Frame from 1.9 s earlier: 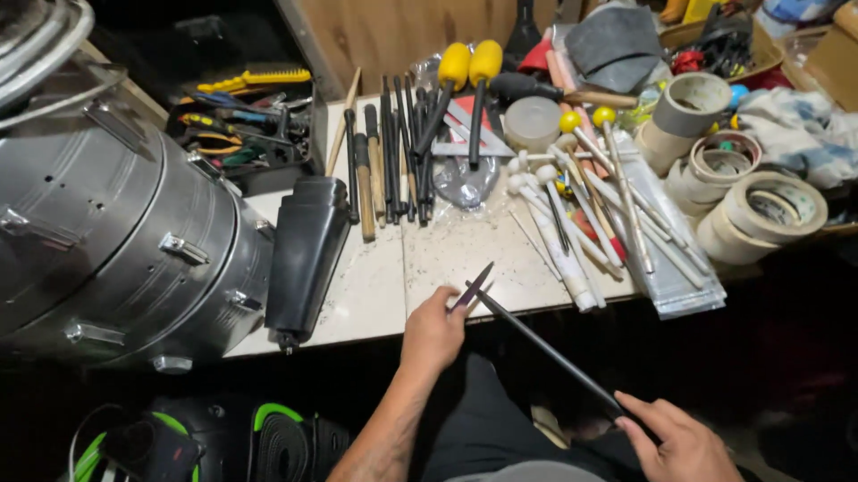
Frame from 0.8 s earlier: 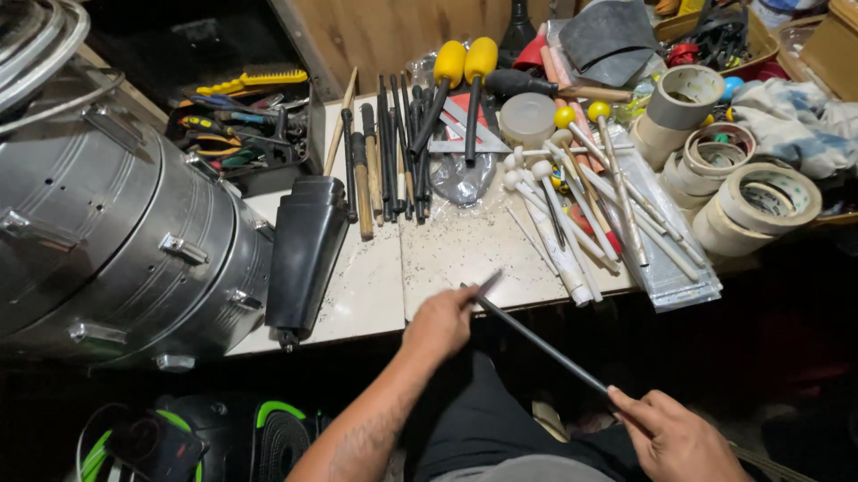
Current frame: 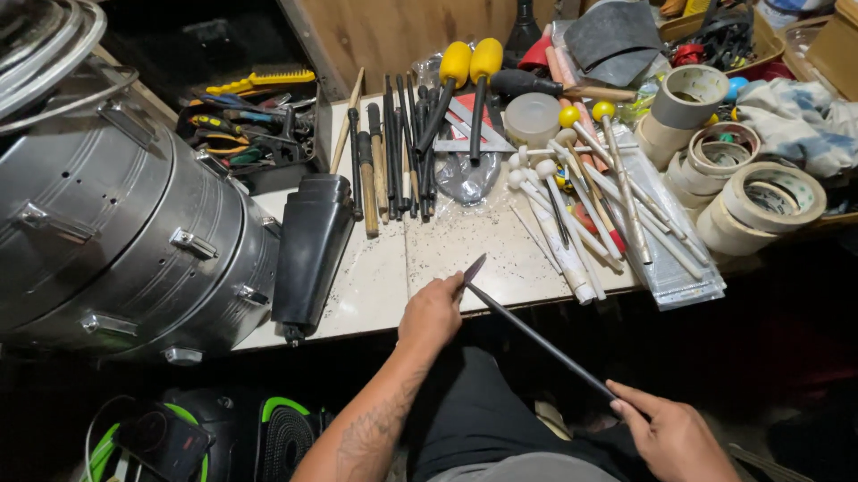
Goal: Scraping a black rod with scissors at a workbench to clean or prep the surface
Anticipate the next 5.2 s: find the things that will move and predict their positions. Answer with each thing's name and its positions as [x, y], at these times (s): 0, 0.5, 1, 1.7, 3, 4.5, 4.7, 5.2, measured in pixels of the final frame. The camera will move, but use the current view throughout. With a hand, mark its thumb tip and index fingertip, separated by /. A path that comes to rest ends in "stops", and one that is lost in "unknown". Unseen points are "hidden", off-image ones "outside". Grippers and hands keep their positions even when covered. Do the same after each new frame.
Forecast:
black rod: [550, 347] [549, 344] [546, 345] [552, 352] [541, 336] stops
scissors: [463, 284] [464, 282] [459, 285] [476, 298] [487, 296] [487, 301] [486, 294] [487, 292]
left hand: [459, 294]/[461, 274] [461, 293]/[466, 273] [459, 295]/[462, 275] [473, 307]/[479, 289] [491, 304]/[499, 294] [486, 312]/[490, 291] [486, 306]/[493, 288] [485, 303]/[497, 287]
right hand: [619, 408]/[612, 386] [615, 400]/[607, 381] [612, 393]/[595, 394] [608, 420]/[603, 384] [609, 409]/[596, 377] [602, 399]/[596, 372] [601, 395]/[597, 371] [602, 389]/[595, 375]

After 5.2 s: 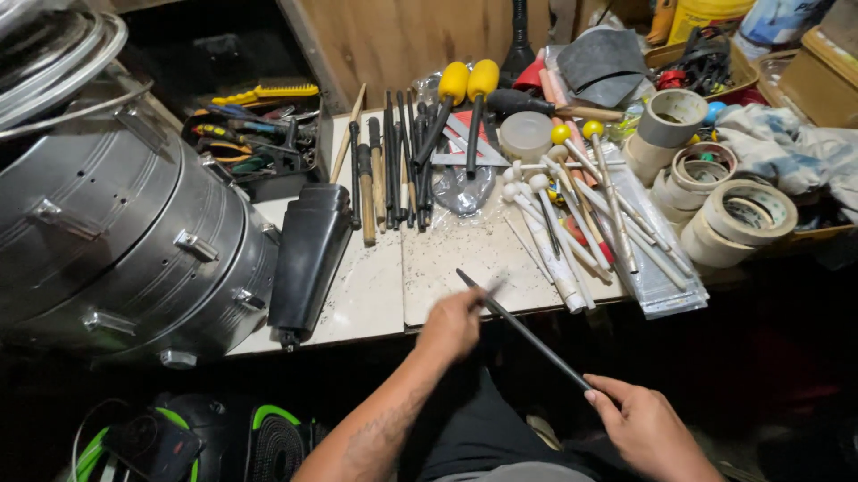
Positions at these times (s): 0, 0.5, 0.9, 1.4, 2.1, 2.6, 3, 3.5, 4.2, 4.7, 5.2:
black rod: [532, 339] [532, 339] [556, 320] [512, 316] [540, 335] [539, 339] [533, 338] [530, 338] [530, 338] [525, 333] [532, 324]
scissors: [481, 300] [482, 303] [494, 326] [460, 277] [459, 295] [500, 312] [482, 303] [497, 326] [483, 297] [528, 336] [534, 352]
left hand: [479, 310]/[491, 295] [481, 312]/[493, 300] [490, 339]/[495, 315] [459, 299]/[456, 277] [457, 308]/[456, 285] [496, 330]/[505, 306] [482, 317]/[493, 292] [494, 332]/[504, 314] [474, 319]/[482, 291] [501, 365]/[526, 332] [514, 376]/[531, 346]
right hand: [591, 395]/[585, 382] [593, 390]/[580, 387] [596, 375]/[591, 364] [566, 376]/[565, 350] [594, 400]/[592, 370] [597, 404]/[595, 373] [595, 412]/[587, 379] [594, 415]/[583, 382] [587, 393]/[578, 382] [581, 381]/[567, 396] [571, 385]/[562, 378]

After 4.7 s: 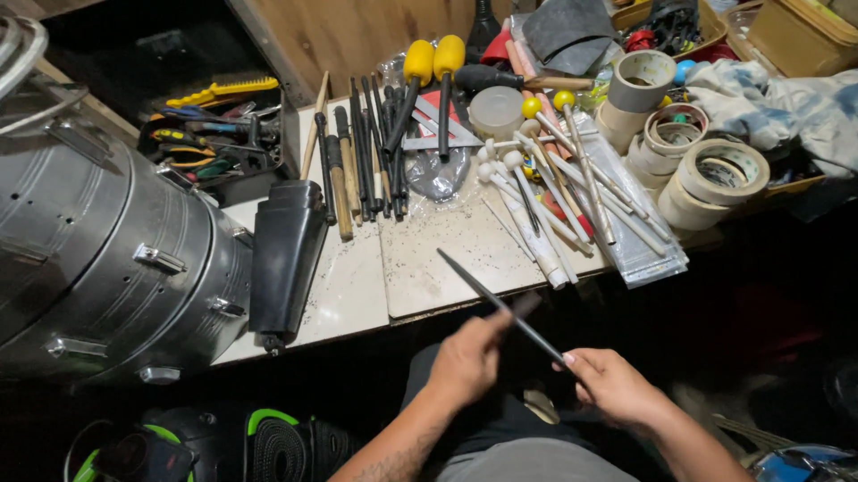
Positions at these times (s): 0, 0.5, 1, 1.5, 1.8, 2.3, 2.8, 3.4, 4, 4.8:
black rod: [509, 315] [515, 306] [516, 311] [533, 331] [534, 336] [518, 329] [516, 331] [518, 333] stops
scissors: [511, 319] [518, 334] [467, 300] [418, 276] [436, 285] [495, 320] [534, 357] [506, 335] [435, 311] [526, 360]
left hand: [487, 350]/[509, 315] [501, 360]/[515, 328] [464, 317]/[468, 288] [423, 279]/[420, 261] [434, 296]/[438, 273] [482, 340]/[498, 314] [525, 377]/[534, 352] [490, 358]/[506, 336] [428, 327]/[448, 308] [502, 391]/[525, 351]
right hand: [568, 357]/[556, 373] [557, 363]/[549, 356] [566, 360]/[554, 374] [591, 390]/[582, 362] [595, 386]/[586, 366] [595, 401]/[579, 369] [596, 399]/[578, 369] [602, 397]/[584, 373] [604, 394]/[578, 376] [586, 388]/[582, 373]

